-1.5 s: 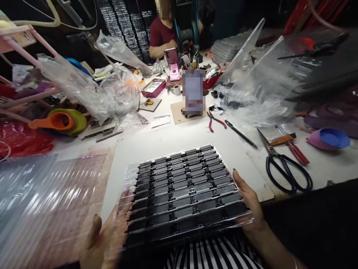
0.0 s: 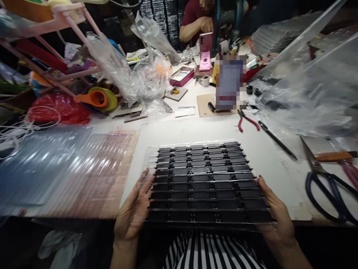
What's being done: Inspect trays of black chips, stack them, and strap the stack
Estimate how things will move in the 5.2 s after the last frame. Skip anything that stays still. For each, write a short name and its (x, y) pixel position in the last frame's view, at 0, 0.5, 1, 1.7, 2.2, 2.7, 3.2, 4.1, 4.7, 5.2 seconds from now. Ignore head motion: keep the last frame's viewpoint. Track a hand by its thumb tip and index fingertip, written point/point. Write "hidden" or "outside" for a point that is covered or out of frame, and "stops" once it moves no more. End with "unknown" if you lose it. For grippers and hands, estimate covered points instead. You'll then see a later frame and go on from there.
clear ribbed plastic tray: (202, 182) (204, 182) (206, 180) (195, 172) (196, 170) (197, 169) (197, 169) (197, 166) (195, 164) (198, 164)
rows of black chips: (204, 182) (206, 181) (208, 179) (197, 172) (198, 170) (199, 169) (199, 169) (199, 165) stops
left hand: (139, 185)/(146, 169) (143, 186)/(150, 175) (142, 185)/(149, 174) (125, 194)/(136, 172) (136, 197)/(141, 170) (138, 203)/(138, 171) (134, 194)/(140, 171) (143, 196)/(142, 170) (145, 189)/(144, 170) (141, 186)/(146, 170)
right hand: (257, 179)/(251, 175) (266, 184)/(258, 179) (259, 179)/(251, 171) (257, 183)/(246, 169) (252, 177)/(243, 166) (255, 179)/(247, 169) (252, 181)/(245, 167) (257, 178)/(249, 166) (255, 177)/(246, 163) (255, 178)/(246, 164)

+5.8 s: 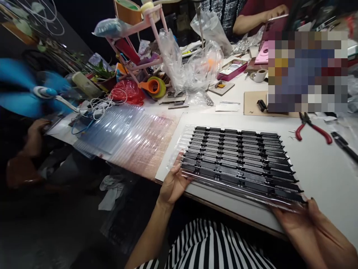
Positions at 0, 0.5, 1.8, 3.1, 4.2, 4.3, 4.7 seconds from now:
clear ribbed plastic tray: (235, 159) (232, 160) (234, 155) (234, 158) (231, 159) (224, 165) (216, 167)
rows of black chips: (237, 159) (234, 159) (237, 155) (237, 156) (235, 157) (226, 164) (219, 167)
left hand: (181, 164)/(182, 151) (181, 164)/(184, 162) (179, 164)/(186, 167) (179, 160)/(182, 168) (174, 160)/(179, 157) (172, 162)/(177, 154) (194, 194)/(184, 173)
right hand: (304, 193)/(293, 176) (305, 194)/(294, 179) (314, 200)/(291, 183) (321, 199)/(293, 193) (309, 214)/(279, 213) (272, 220)/(251, 223) (287, 198)/(275, 188)

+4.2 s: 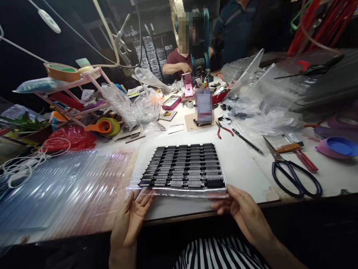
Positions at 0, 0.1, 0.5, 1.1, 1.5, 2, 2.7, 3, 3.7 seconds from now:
clear ribbed plastic tray: (180, 168) (179, 175) (172, 180) (174, 185) (188, 176) (185, 174) (186, 175) (186, 174) (190, 176)
rows of black chips: (182, 166) (180, 174) (176, 179) (173, 187) (182, 177) (180, 175) (187, 172) stops
left hand: (136, 192)/(140, 186) (135, 194)/(139, 185) (160, 216)/(148, 200) (154, 164)/(154, 158) (171, 158)/(170, 146) (138, 186)/(136, 178) (143, 185)/(142, 175) (140, 186)/(141, 176) (145, 181)/(145, 171)
right hand: (226, 184)/(216, 193) (215, 201)/(207, 214) (217, 180)/(214, 177) (188, 250)/(176, 227) (194, 243)/(179, 228) (231, 170)/(228, 164) (220, 160)/(220, 146) (201, 148)/(203, 138) (233, 168)/(226, 154)

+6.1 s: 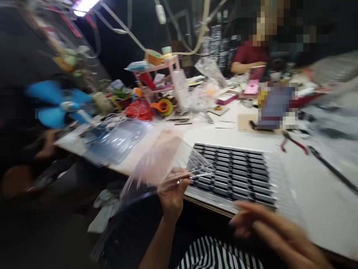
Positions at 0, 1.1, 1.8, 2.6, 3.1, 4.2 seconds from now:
clear ribbed plastic tray: (238, 176) (238, 176) (234, 178) (237, 207) (233, 163) (230, 172)
clear ribbed plastic tray: (162, 168) (239, 173) (232, 174) (230, 203) (223, 168) (232, 177)
rows of black chips: (231, 173) (231, 173) (228, 173) (228, 201) (218, 164) (225, 170)
left hand: (189, 180)/(188, 176) (179, 196)/(188, 181) (199, 162)/(198, 152) (175, 190)/(186, 175) (173, 155)/(176, 157) (185, 165)/(189, 159)
right hand: (258, 225)/(239, 205) (302, 190)/(295, 194) (286, 182)/(273, 166) (317, 245)/(300, 215) (335, 197)/(313, 183) (286, 177)/(286, 170)

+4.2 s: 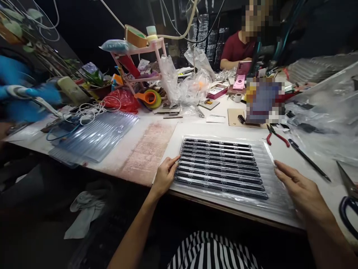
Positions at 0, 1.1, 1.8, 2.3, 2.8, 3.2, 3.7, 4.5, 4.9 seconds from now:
clear ribbed plastic tray: (225, 168) (325, 126) (353, 127) (307, 123) (311, 163) (256, 140) (229, 168) (226, 166) (224, 168)
left hand: (177, 163)/(180, 156) (182, 149)/(184, 148) (211, 144)/(211, 145) (263, 174)/(254, 171) (282, 207)/(270, 186) (182, 152)/(182, 147) (183, 163)/(177, 155) (205, 159)/(201, 143) (200, 160)/(196, 145)
right hand: (275, 170)/(274, 163) outside/(344, 161) outside/(355, 170) (339, 200)/(320, 172) (353, 196)/(353, 190) (326, 188)/(316, 173) (295, 194)/(288, 191) (232, 167)/(231, 148) (235, 167)/(233, 151)

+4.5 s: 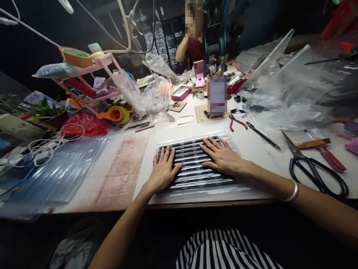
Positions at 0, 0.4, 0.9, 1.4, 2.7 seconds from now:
clear ribbed plastic tray: (199, 164) (197, 166) (204, 193) (202, 193) (191, 176)
clear ribbed plastic tray: (199, 169) (199, 170) (202, 197) (199, 196) (191, 171)
rows of black chips: (194, 164) (193, 166) (197, 193) (194, 190) (188, 173)
left hand: (179, 163)/(174, 149) (174, 166)/(169, 152) (148, 207)/(158, 191) (144, 187)/(147, 170) (192, 166)/(186, 150)
right hand: (203, 163)/(201, 145) (206, 162)/(203, 148) (266, 197)/(245, 180) (266, 182)/(250, 171) (198, 171)/(195, 149)

